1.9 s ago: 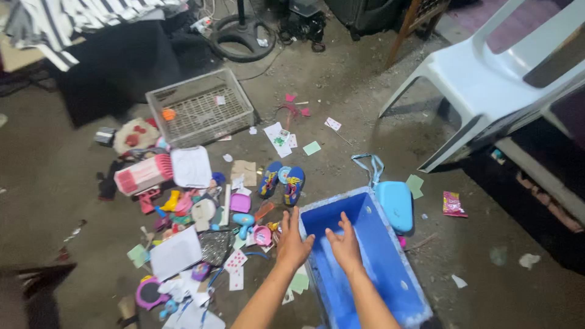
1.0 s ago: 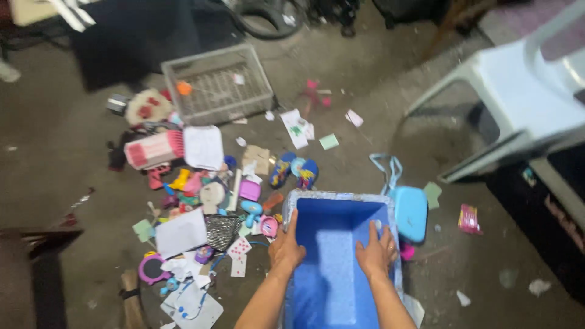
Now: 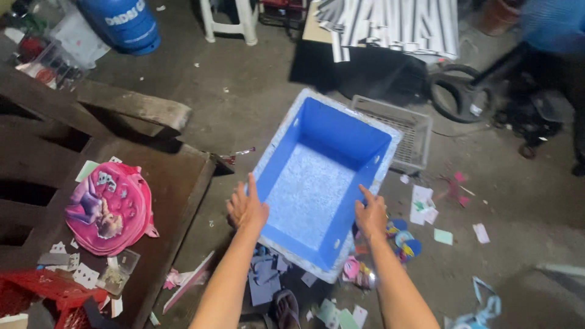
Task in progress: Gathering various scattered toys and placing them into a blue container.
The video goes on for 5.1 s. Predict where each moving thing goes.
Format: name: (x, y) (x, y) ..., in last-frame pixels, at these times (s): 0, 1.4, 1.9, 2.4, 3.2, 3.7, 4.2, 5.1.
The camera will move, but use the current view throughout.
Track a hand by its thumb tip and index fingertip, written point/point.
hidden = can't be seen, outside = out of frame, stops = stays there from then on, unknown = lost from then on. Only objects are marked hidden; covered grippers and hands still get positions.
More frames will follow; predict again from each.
large blue container: (320, 183) (266, 149) stops
pink and white bubble gun: (321, 161) (321, 161) (321, 161) (321, 161) (327, 153) (321, 160) (325, 171) (270, 149)
left hand: (265, 206)/(248, 174) (248, 178)/(245, 167) (258, 175)/(248, 167) (284, 186)/(275, 174) (318, 176)/(310, 162) (322, 172)/(310, 166) (327, 176)/(319, 168) (264, 151)/(256, 140)
right hand: (357, 202)/(361, 186) (295, 153)/(298, 143) (286, 157)/(300, 139) (285, 154)/(298, 138) (336, 160)/(352, 151) (323, 167)/(334, 167) (330, 172)/(336, 176) (278, 155)/(282, 140)

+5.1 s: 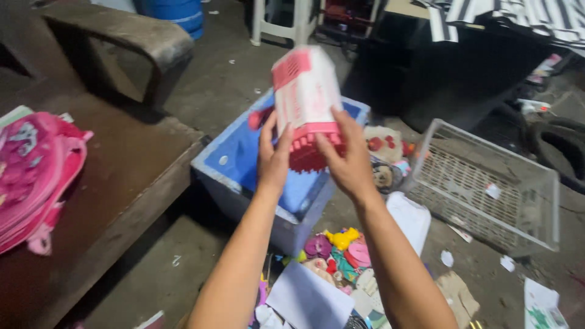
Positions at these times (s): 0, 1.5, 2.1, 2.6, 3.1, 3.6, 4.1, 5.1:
pink and white bubble gun: (308, 108) (292, 180) (299, 174) stops
small pink toy pan: (359, 252) hidden hidden (358, 255) (352, 226) (282, 171) hidden hidden
beige quilted purse: (319, 270) (319, 270) (319, 270) (319, 270) (319, 270) (319, 270) (321, 277) (324, 293)
left hand: (289, 129)/(279, 112) (286, 178)/(289, 165) (302, 179)/(301, 178) (358, 234)/(367, 224) (352, 250)/(355, 222) (289, 182)/(283, 160) (345, 235)/(358, 219) (321, 296)/(316, 269)
right hand: (318, 140)/(334, 110) (302, 169)/(309, 169) (322, 175)/(321, 165) (359, 236)/(358, 231) (364, 232)/(365, 228) (291, 188)/(292, 177) (349, 221)/(350, 217) (336, 273)/(334, 264)

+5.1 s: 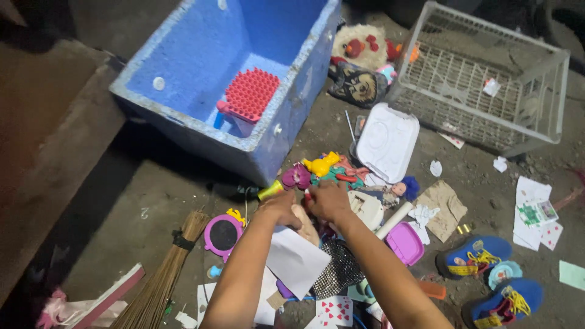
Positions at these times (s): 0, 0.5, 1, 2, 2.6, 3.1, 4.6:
beige quilted purse: (304, 222) (321, 187) (303, 172) (197, 106) (214, 121) stops
left hand: (298, 225)/(292, 200) (320, 182)/(309, 153) (313, 174)/(288, 151) (199, 104)/(166, 87) (277, 134)/(277, 112) (354, 171)/(355, 158) (236, 113)/(213, 91)
right hand: (314, 200)/(312, 192) (295, 176)/(288, 163) (315, 209)/(316, 203) (221, 88)/(226, 69) (297, 112)/(298, 100) (347, 171)/(353, 160) (276, 95)/(275, 80)

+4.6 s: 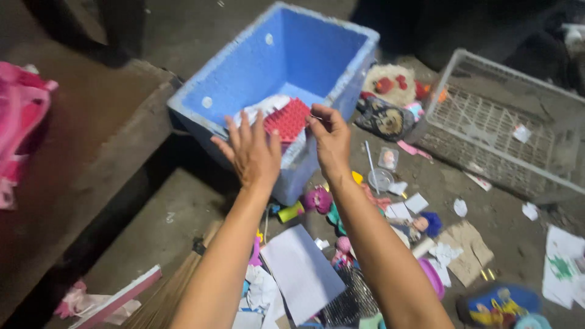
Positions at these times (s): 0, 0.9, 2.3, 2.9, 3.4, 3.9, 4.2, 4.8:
yellow animal-shaped toy: (356, 177) (356, 177) (265, 104) hidden hidden hidden hidden hidden
clear round lid: (380, 179) (380, 179) (321, 120) hidden hidden hidden hidden hidden
teal and coral cloth bundle: (336, 218) (336, 218) (336, 218) (350, 217) (370, 192) (322, 189) (134, 88) (92, 118)
left hand: (274, 134)/(257, 113) (343, 204)/(347, 187) (289, 127)/(259, 100) (335, 187)/(339, 163) (365, 206)/(362, 192) (304, 152)/(296, 139) (89, 77)/(71, 77) (231, 217)/(227, 205)
right hand: (311, 121)/(312, 108) (373, 199)/(373, 194) (323, 138)/(327, 121) (363, 218)/(366, 208) (398, 166)/(378, 163) (329, 188)/(318, 177) (204, 161)/(199, 147) (249, 223)/(248, 213)

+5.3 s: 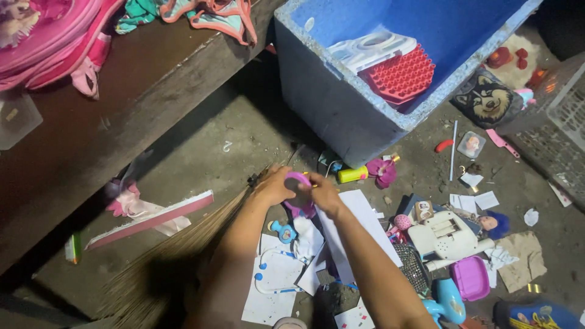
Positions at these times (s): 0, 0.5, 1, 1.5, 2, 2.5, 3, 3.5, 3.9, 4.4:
purple toy mirror: (298, 192) (343, 85) (380, 35) hidden hidden hidden hidden hidden hidden hidden
yellow-green tube: (352, 174) (352, 174) (352, 174) (352, 174) (352, 174) (352, 174) (338, 180) (393, 83) hidden hidden
black phone: hidden (313, 205) (313, 205) (313, 205) (313, 205) (313, 205) (302, 210) (337, 156) (232, 26) (159, 23)
left hand: (293, 194)/(290, 168) (330, 86)/(317, 58) (374, 86)/(357, 30) (373, 87)/(357, 46) (361, 113)/(359, 71) (310, 177)/(316, 156) (298, 194)/(300, 181) (324, 145)/(318, 140) (182, 24)/(188, 25) (263, 90)/(262, 96)
right hand: (300, 188)/(302, 182) (365, 96)/(374, 82) (393, 72)/(400, 44) (377, 67)/(385, 35) (378, 130)/(376, 103) (347, 191)/(341, 172) (344, 188)/(346, 175) (382, 96)/(413, 63) (360, 108)/(374, 75) (347, 124)/(345, 103)

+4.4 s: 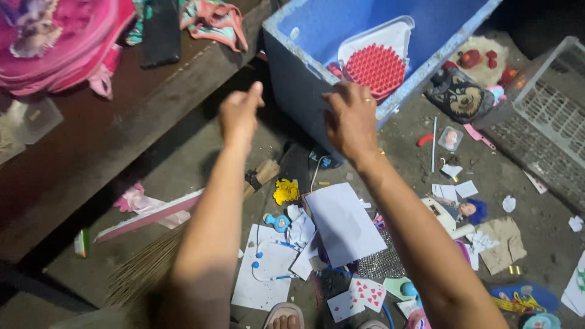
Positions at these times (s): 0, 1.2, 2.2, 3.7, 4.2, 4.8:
flat yellow plastic toy: (286, 191) (286, 191) (327, 148) (333, 93) stops
blue-haired doll: (464, 209) (464, 209) (464, 209) (464, 209) (464, 209) (447, 213)
left hand: (254, 89)/(254, 96) (286, 188)/(287, 182) (322, 148)/(325, 134) (481, 164)/(508, 142) (473, 225)/(482, 202) (451, 233)/(434, 206)
right hand: (328, 115)/(325, 96) (321, 166)/(320, 158) (344, 197)/(339, 187) (498, 182)/(492, 188) (513, 256)/(514, 250) (472, 220)/(475, 209)

